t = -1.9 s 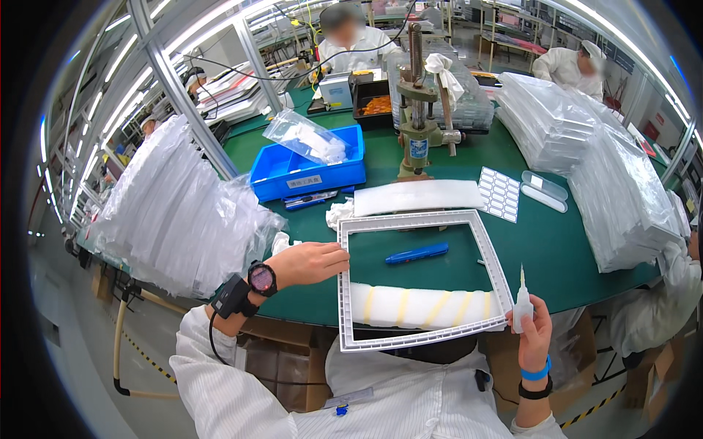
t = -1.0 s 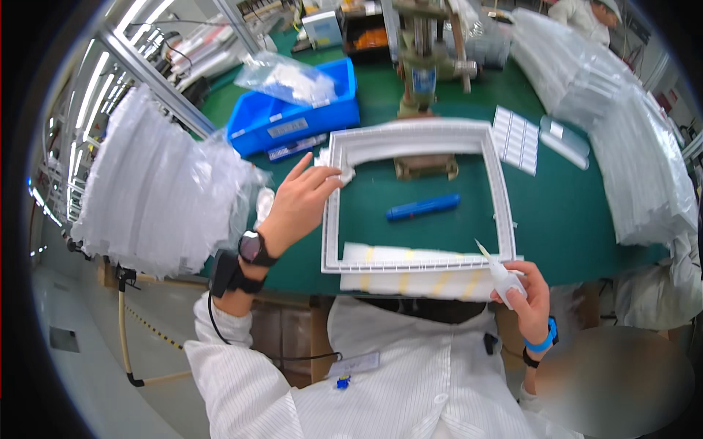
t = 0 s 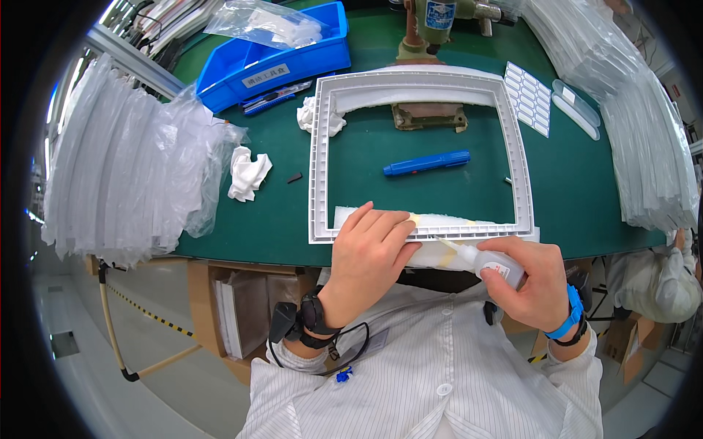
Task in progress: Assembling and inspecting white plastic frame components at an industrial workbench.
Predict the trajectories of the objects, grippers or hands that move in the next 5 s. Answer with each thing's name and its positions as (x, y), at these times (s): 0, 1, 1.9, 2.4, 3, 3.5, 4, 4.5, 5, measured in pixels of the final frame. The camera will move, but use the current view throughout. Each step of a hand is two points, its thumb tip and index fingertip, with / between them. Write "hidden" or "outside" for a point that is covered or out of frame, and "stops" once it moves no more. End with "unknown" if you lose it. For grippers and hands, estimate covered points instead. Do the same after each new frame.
white rectangular plastic frame: (420, 159) (420, 167) (433, 160) (429, 166) (429, 164) (430, 162) (435, 177) (408, 154) (411, 157)
small white glue bottle: (492, 264) (585, 269) (523, 278) (514, 282) (508, 283) (508, 281) (582, 275) (542, 272) (498, 264)
left hand: (414, 245)/(413, 226) (368, 249)/(379, 237) (337, 148)/(347, 142) (405, 271)/(411, 248) unknown
right hand: (489, 274)/(486, 249) (580, 280)/(577, 246) (529, 290)/(523, 257) (518, 290)/(510, 266) (509, 291)/(504, 268) (513, 292)/(509, 266) (589, 290)/(583, 253) (549, 285)/(543, 253) (502, 275)/(496, 249)

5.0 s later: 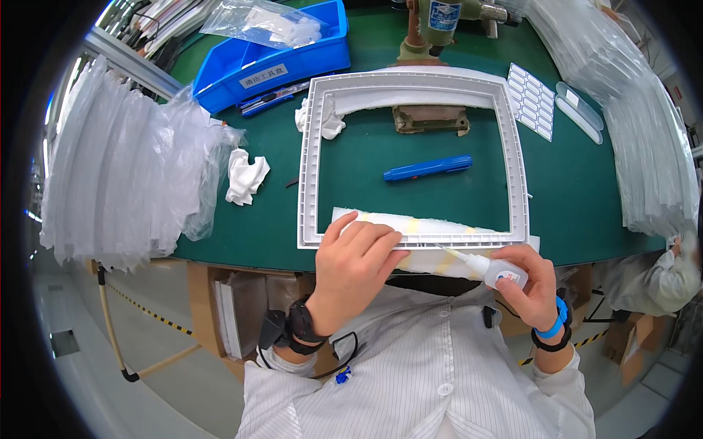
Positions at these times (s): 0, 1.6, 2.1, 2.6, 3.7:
small white glue bottle: (499, 272) (499, 270) (502, 266) (575, 229) (582, 202)
right hand: (502, 283)/(497, 257) (494, 280)/(492, 255) (499, 274)/(495, 252) (577, 244)/(578, 217) (583, 224)/(574, 215)

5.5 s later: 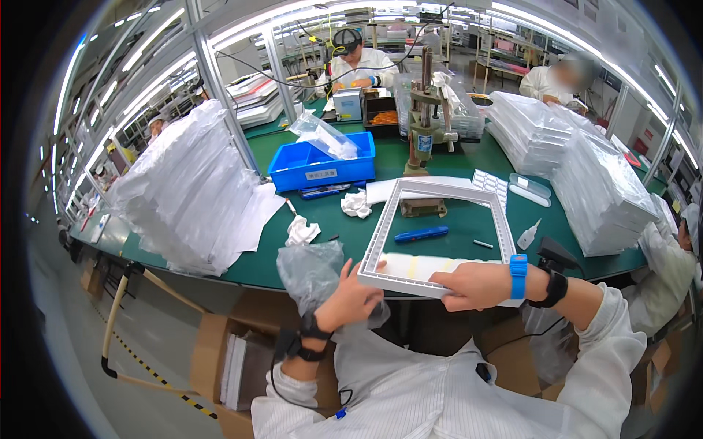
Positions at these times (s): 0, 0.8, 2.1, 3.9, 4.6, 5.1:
clear plastic bag: (319, 280) (363, 308) (429, 322) (436, 315) (443, 302) (445, 311)
left hand: (375, 300)/(380, 295) (311, 258)/(315, 226) (360, 301)/(367, 294) (362, 290)/(371, 285) (368, 263)/(371, 254) (366, 287)/(363, 270)
right hand: (451, 297)/(445, 290) (442, 358)/(432, 340) (502, 285)/(501, 284) (511, 269)/(508, 265) (509, 246)/(504, 244) (514, 260)/(506, 256)

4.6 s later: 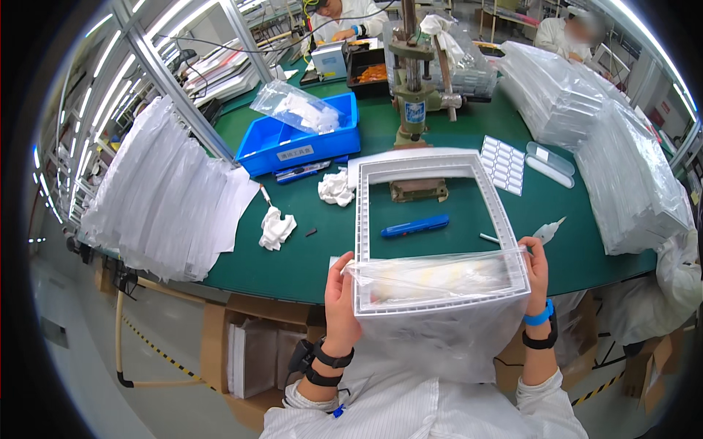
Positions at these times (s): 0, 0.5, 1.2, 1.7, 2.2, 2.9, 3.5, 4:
white rectangular plastic frame: (435, 233) (435, 252) (428, 372) (446, 379) (430, 380) (693, 218) (663, 162) (662, 163)
clear plastic bag: (437, 313) (442, 332) (437, 419) (444, 399) (423, 400) (690, 215) (663, 162) (661, 163)
left hand: (347, 271)/(353, 257) (347, 299)/(346, 274) (317, 340)/(297, 324) (393, 368)/(363, 328) (380, 364)/(396, 336) (404, 292)/(414, 287) (395, 285)/(404, 282) (392, 286)/(401, 285)
right hand: (523, 247)/(517, 244) (527, 270)/(517, 262) (534, 343)/(532, 349) (546, 327)/(540, 323) (466, 364)/(453, 316) unknown

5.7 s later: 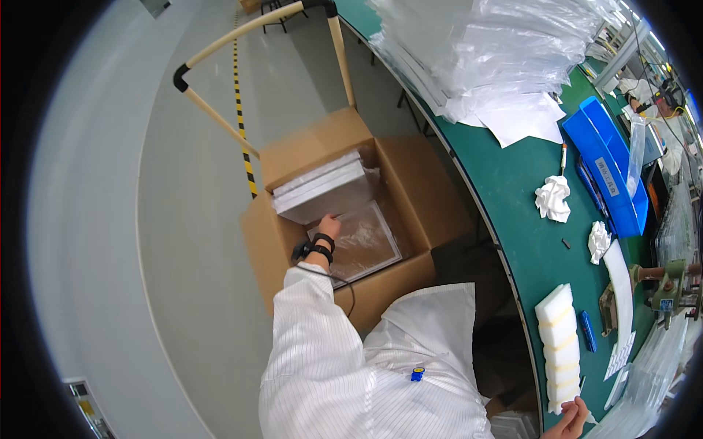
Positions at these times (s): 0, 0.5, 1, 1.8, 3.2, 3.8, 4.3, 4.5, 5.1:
white rectangular plastic frame: (357, 244) (347, 248) (356, 244) (310, 244) (526, 333) (581, 334) (573, 312) (568, 317) (586, 323)
clear plastic bag: (357, 244) (347, 248) (356, 244) (308, 243) outside (546, 435) (546, 435) (546, 435) outside
left hand: (333, 218)/(332, 216) (338, 279)/(335, 279) (344, 267)/(347, 261) (301, 262)/(298, 255) (452, 336)/(483, 312) (588, 282)/(589, 302) (571, 267)/(561, 260) (574, 270)/(575, 255) (584, 381)/(588, 379)
right hand: (578, 404)/(577, 397) (529, 411)/(528, 406) (505, 412)/(506, 408) (484, 389)/(485, 384) outside (562, 430)/(571, 418) (564, 402)/(574, 392) (554, 427)/(564, 416) (623, 428)/(627, 425)

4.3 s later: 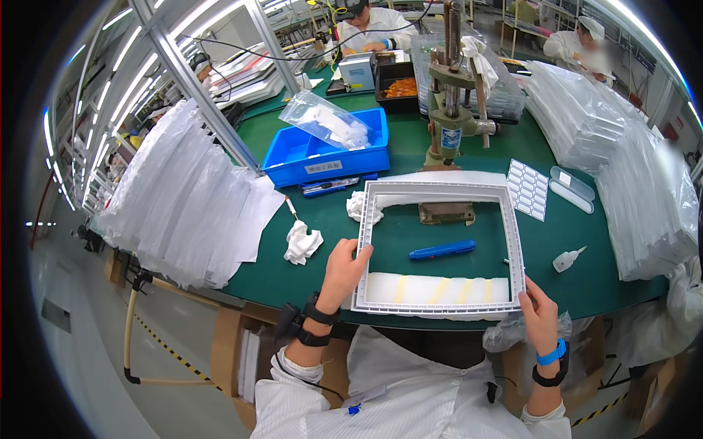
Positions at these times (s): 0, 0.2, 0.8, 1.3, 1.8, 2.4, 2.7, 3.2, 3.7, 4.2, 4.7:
clear plastic bag: (518, 331) (518, 331) (624, 239) (613, 233) stops
blue pen-shaped tool: (442, 250) (442, 250) (442, 250) (442, 250) (442, 250) (442, 250) (441, 250) (438, 309) (555, 264) (692, 274) (694, 265)
small silver rod: (506, 261) (506, 261) (506, 261) (496, 291) (478, 333) (399, 330) (402, 323) (409, 320) (408, 333) (441, 339) (437, 336)
left hand: (370, 249)/(366, 251) (371, 248)/(364, 239) (477, 287)/(484, 278) (515, 265)/(515, 267) (472, 339)/(480, 337) (403, 337)/(407, 327) (402, 329)/(407, 320) (412, 329)/(417, 313) (417, 334)/(424, 327) (447, 341)/(455, 338) (444, 340)/(451, 334)
right hand: (523, 295)/(525, 275) (545, 317)/(545, 297) (628, 198)/(628, 191) (604, 192)/(605, 179) (581, 250)/(574, 241) (471, 293)/(469, 290) (444, 255)/(439, 244) (449, 317)/(444, 303) (566, 286)/(562, 258) (692, 275)/(691, 280) (694, 265)/(693, 269)

